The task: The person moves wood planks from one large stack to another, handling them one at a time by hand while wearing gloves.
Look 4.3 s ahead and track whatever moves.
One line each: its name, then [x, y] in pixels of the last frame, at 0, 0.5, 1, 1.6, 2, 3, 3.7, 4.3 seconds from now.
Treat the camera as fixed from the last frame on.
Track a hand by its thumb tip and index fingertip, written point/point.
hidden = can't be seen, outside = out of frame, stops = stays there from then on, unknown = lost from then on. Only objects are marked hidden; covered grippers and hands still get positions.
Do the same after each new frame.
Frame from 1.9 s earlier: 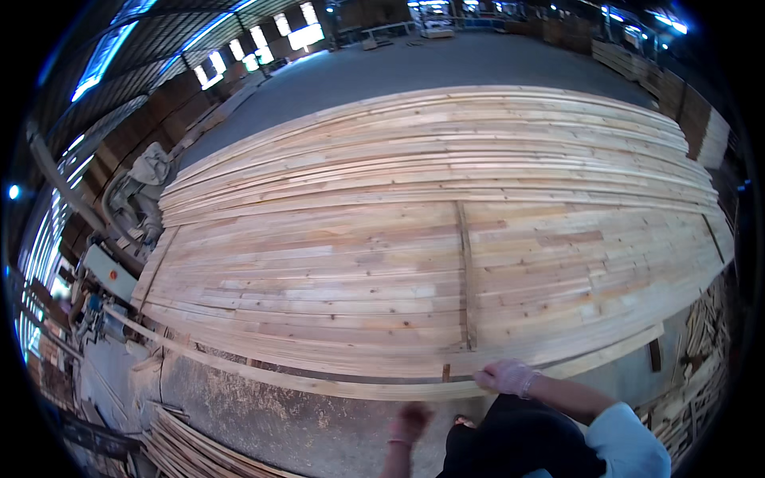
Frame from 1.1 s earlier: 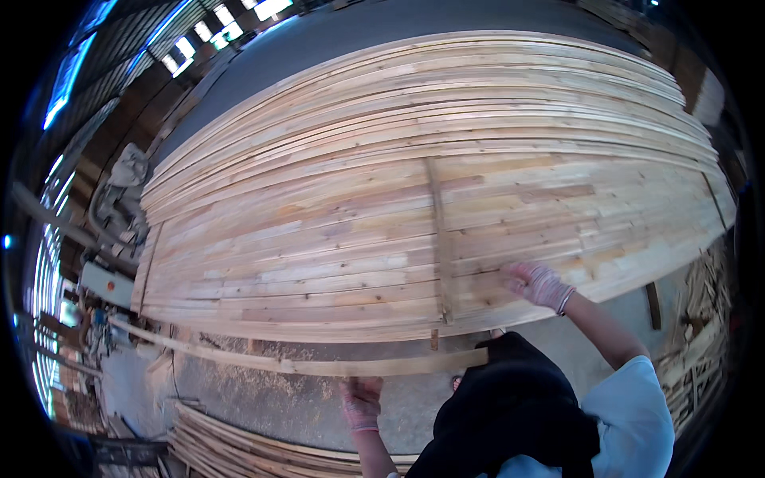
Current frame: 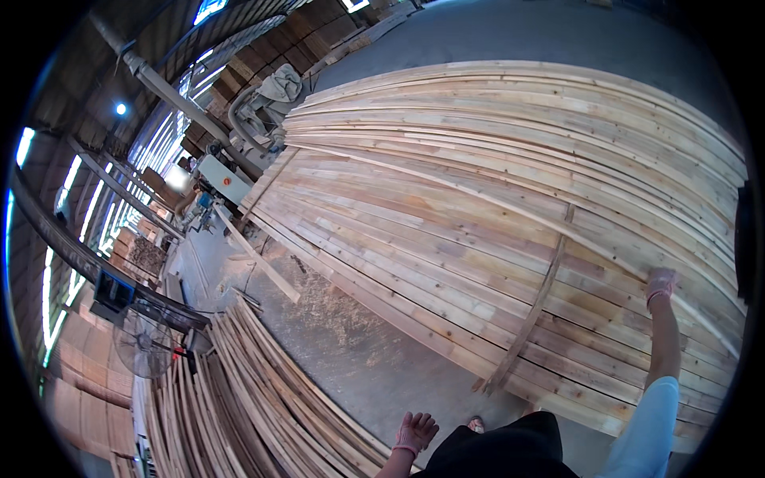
long thin wood plank: [532, 216] [444, 334] [422, 386] [449, 443] [441, 455] [403, 464] [368, 384] [316, 369]
left hand: [410, 411]/[414, 425] [459, 397]/[475, 401] [477, 393]/[492, 395] [490, 428]/[498, 435] [474, 435]/[484, 437] [434, 424]/[443, 423] [318, 321]/[333, 311] [459, 448]/[473, 437]
right hand: [655, 280]/[656, 279] [581, 451]/[581, 447] outside outside outside unknown

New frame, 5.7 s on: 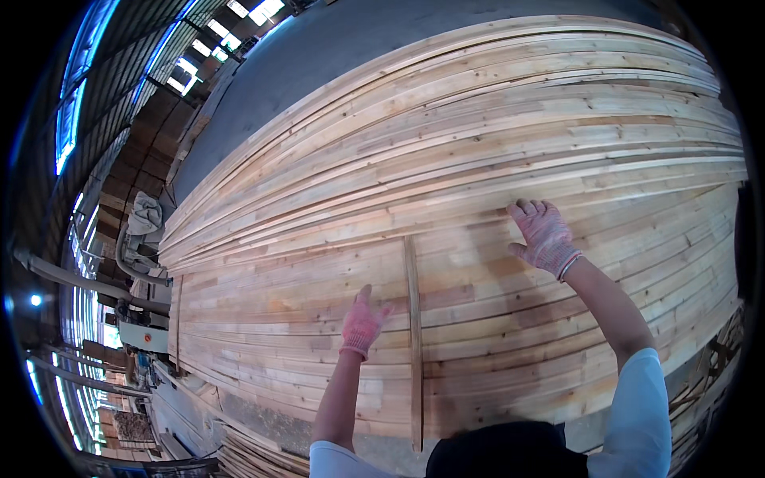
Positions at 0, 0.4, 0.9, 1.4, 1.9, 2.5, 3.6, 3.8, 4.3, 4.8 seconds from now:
bunch of long wood planks: [400, 194] [410, 178] [407, 187] [414, 167] [421, 176] [411, 186] [402, 195] [405, 199] [404, 212] [409, 221]
left hand: [388, 306]/[363, 286] [365, 196]/[344, 180] [363, 227]/[348, 213] [369, 133]/[361, 132] [379, 136]/[360, 143] [363, 150]/[351, 155] [360, 196]/[347, 195] [359, 167]/[347, 167] [379, 162]/[367, 168] [374, 186]/[371, 185]
right hand: [515, 245]/[517, 205] [469, 166]/[471, 140] [476, 200]/[480, 181] [461, 99]/[474, 95] [486, 117]/[474, 108] [489, 117]/[486, 113] [484, 134]/[497, 136] [459, 125]/[474, 126] [460, 146]/[467, 146] [466, 159]/[470, 159]

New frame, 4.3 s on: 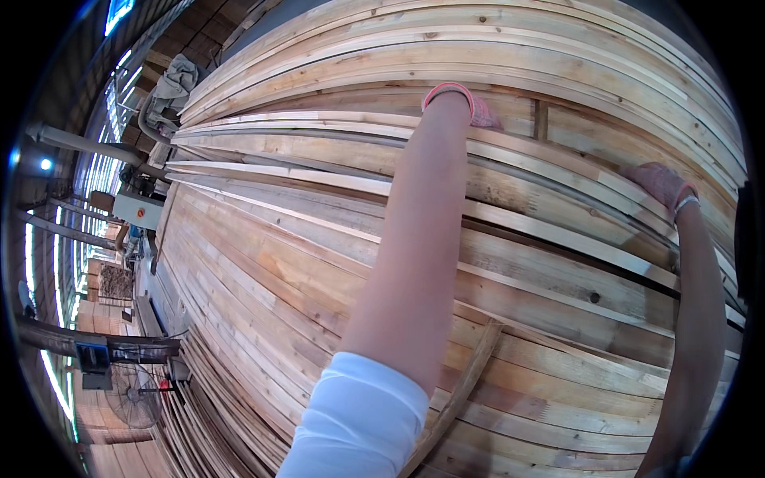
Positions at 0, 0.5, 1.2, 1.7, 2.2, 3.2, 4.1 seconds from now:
bunch of long wood planks: [502, 209] [502, 226] [493, 281] [497, 282] [500, 292] [486, 356] [446, 344]
long thin wood plank: hidden hidden hidden hidden hidden [453, 458] [436, 413]
left hand: [508, 122]/[478, 117] [481, 153]/[471, 143] [482, 200]/[447, 201] [494, 223]/[464, 207] [468, 202]/[432, 205] [385, 374]/[365, 337] [421, 476]/[452, 465]
right hand: [627, 177]/[628, 177] [630, 205]/[628, 202] [629, 270]/[633, 271] [602, 274]/[606, 258] [628, 300]/[635, 296] [556, 462]/[603, 438] [606, 437]/[632, 416]

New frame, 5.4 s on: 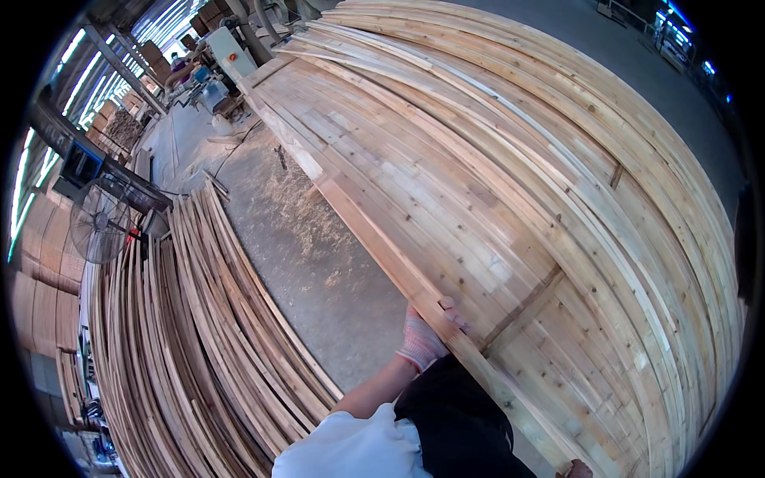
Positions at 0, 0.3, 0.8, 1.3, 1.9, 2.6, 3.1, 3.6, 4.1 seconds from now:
long thin wood plank: [430, 308] [379, 342] [377, 369] [290, 284] [295, 214] [332, 265] [299, 214] [262, 163] [230, 116]
left hand: [420, 291]/[444, 303] [373, 312]/[395, 322] [415, 381]/[429, 387] [377, 308]/[391, 309] [290, 192]/[301, 195] [340, 269]/[351, 274] [344, 272]/[359, 280] [326, 263]/[332, 268] [355, 341]/[369, 344]
right hand: [561, 475]/[574, 461] outside/[547, 471] [455, 448]/[476, 428] outside/[558, 476] [430, 383]/[454, 369] [417, 363]/[441, 358] [400, 351]/[415, 354] [501, 355]/[521, 343] [659, 329]/[676, 319]

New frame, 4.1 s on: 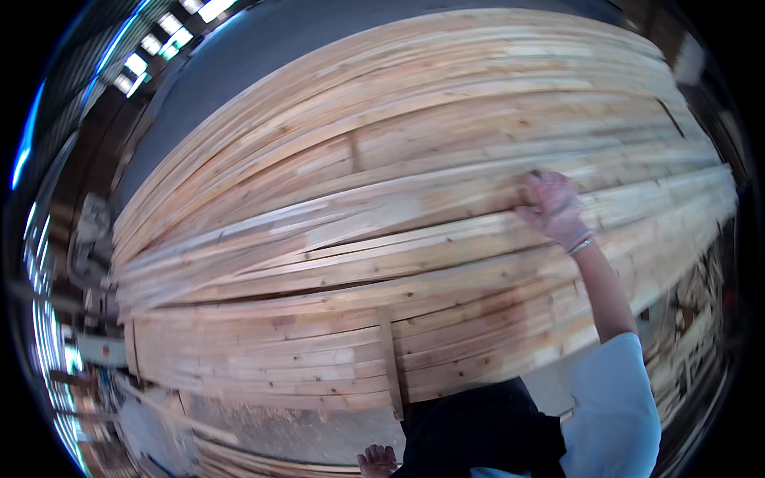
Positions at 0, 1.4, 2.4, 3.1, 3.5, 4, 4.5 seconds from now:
long thin wood plank: [388, 217] outside outside outside outside [306, 457] [292, 463]
left hand: [356, 456]/[365, 450] [350, 420]/[365, 415] [390, 448]/[400, 441] [420, 455]/[431, 443] [310, 442]/[317, 436] [288, 446]/[301, 433] [350, 444]/[360, 442]
right hand: [523, 211]/[528, 181] [567, 424]/[570, 397] [595, 391]/[601, 383] [594, 370]/[601, 361] [589, 383]/[594, 369] [430, 433]/[445, 424] [428, 444]/[442, 433]

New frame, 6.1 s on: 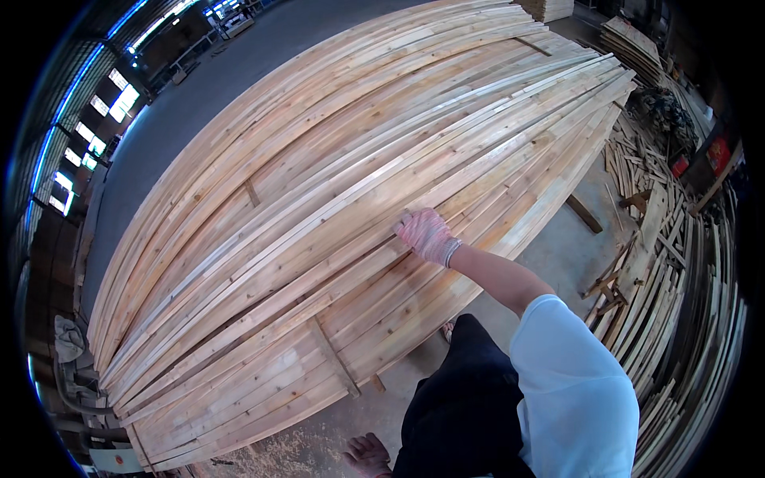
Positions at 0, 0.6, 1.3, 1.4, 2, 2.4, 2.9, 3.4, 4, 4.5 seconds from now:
long thin wood plank: [329, 272] [326, 385] [331, 428] [335, 429] [376, 436] [373, 436] [370, 442] [302, 470] [308, 458] [301, 469]
left hand: [346, 448]/[347, 440] [346, 439]/[355, 427] [353, 427]/[364, 413] [356, 426]/[367, 412] [387, 427]/[394, 418] [422, 420]/[426, 414] [425, 410]/[435, 401] [281, 473]/[284, 464] [322, 456]/[330, 439] [376, 445]/[377, 437]
right hand: [412, 238]/[408, 230] [492, 339]/[487, 325] [594, 315]/[584, 296] [594, 312]/[584, 294] [588, 277]/[581, 267] [531, 326]/[526, 313] [495, 344]/[488, 334] [564, 260]/[568, 248] [401, 389]/[422, 383] [364, 452]/[356, 437]

